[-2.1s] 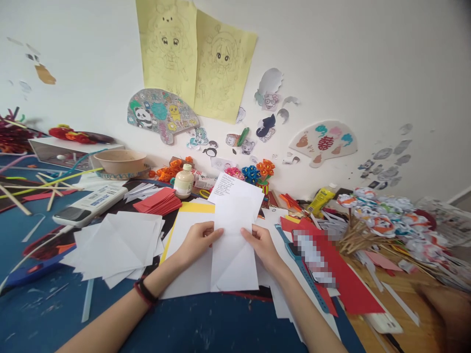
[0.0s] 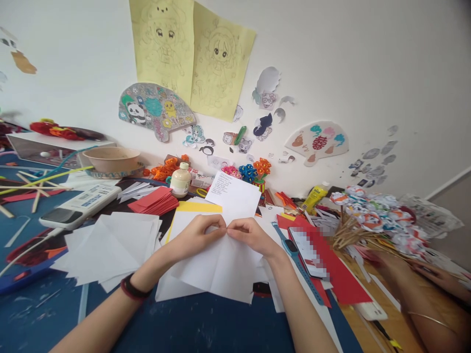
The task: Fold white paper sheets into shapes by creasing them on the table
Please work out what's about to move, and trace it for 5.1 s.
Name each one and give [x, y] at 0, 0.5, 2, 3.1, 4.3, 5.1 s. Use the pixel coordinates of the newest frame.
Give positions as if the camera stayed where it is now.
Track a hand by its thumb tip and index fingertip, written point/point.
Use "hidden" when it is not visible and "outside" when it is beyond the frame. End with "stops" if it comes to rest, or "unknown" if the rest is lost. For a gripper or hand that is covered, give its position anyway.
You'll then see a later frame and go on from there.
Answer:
white paper sheet: [200, 263] [204, 261] [210, 245] [212, 238] [210, 245] [209, 246]
white paper sheet: [237, 270] [239, 270] [234, 250] hidden hidden hidden
left hand: [227, 229]/[226, 238] [227, 224]/[225, 233] [209, 227]/[205, 227] [207, 227]/[202, 232] [205, 237]/[187, 245] [203, 244]/[188, 249]
right hand: [228, 232]/[225, 237] [228, 227]/[225, 233] [233, 225]/[232, 232] [234, 228]/[232, 233] [233, 233]/[233, 236] [234, 245]/[232, 240]

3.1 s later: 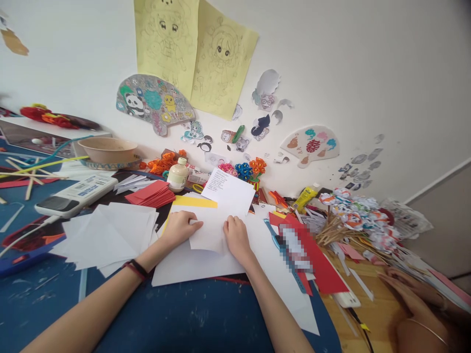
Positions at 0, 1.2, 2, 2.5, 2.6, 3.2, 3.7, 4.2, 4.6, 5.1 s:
white paper sheet: [207, 231] [205, 237] [204, 238] [204, 238] [204, 239] [204, 240] [203, 242] [202, 244] [204, 236] [195, 207]
left hand: [203, 221]/[198, 225] [200, 229]/[184, 236] [199, 236]/[183, 240] [199, 241]/[184, 241] [198, 241]/[184, 242] [197, 243]/[185, 243] [198, 244]/[182, 242] [196, 245]/[180, 243] [198, 238]/[180, 242] [193, 216]/[179, 229]
right hand: [228, 222]/[227, 227] [227, 227]/[227, 230] [228, 238]/[226, 233] [229, 253]/[228, 228] [228, 254]/[228, 228] [229, 253]/[229, 228] [229, 253]/[229, 227] [230, 253]/[229, 228] [228, 248]/[230, 227] [239, 232]/[236, 217]

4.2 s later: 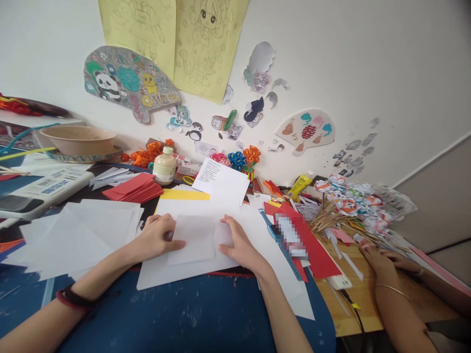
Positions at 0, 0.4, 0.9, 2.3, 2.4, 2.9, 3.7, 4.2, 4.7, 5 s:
white paper sheet: [193, 239] [194, 231] [182, 200] [120, 216] [116, 217] [102, 229] stops
white paper sheet: [223, 235] [223, 233] [217, 241] [217, 241] [217, 241] [219, 235] [219, 232] [219, 227] [222, 197] [214, 192]
left hand: [186, 241]/[168, 240] [188, 234]/[167, 240] [179, 211]/[163, 226] unknown
right hand: [223, 247]/[222, 221] [221, 242]/[222, 220] [231, 225]/[229, 210] [241, 216]/[235, 218] [242, 216]/[236, 218] [236, 229]/[230, 217] [230, 231]/[226, 217] [232, 225]/[232, 216] [243, 213]/[238, 204] [228, 194]/[222, 190]

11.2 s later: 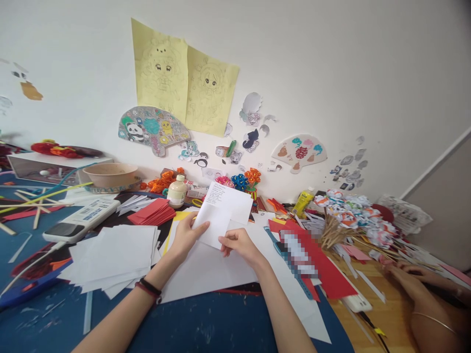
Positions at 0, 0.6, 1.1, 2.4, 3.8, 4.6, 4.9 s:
white paper sheet: [213, 227] [213, 228] [212, 228] [213, 229] [216, 235] [213, 237] [212, 238]
left hand: [211, 221]/[208, 215] [211, 221]/[208, 214] [211, 221]/[209, 214] [211, 222]/[209, 214] [208, 228]/[203, 231] stops

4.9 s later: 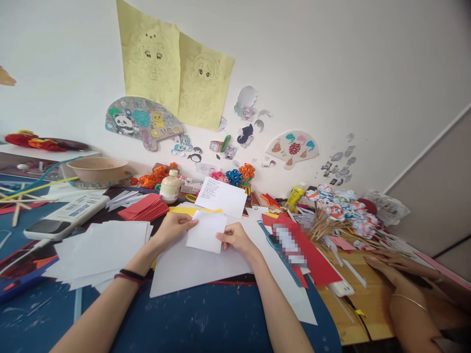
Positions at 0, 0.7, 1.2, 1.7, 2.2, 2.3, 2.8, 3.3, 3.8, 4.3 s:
white paper sheet: [206, 232] [205, 233] [203, 236] [204, 237] [209, 229] [208, 229] [211, 225] [213, 222] stops
right hand: [216, 234]/[222, 243] [215, 238]/[219, 245] [214, 240]/[217, 247] [214, 240]/[217, 247] [219, 232]/[221, 239] [219, 231]/[222, 239] [222, 227]/[226, 237] [223, 224]/[228, 235] [224, 223]/[228, 233] [221, 227]/[222, 237]

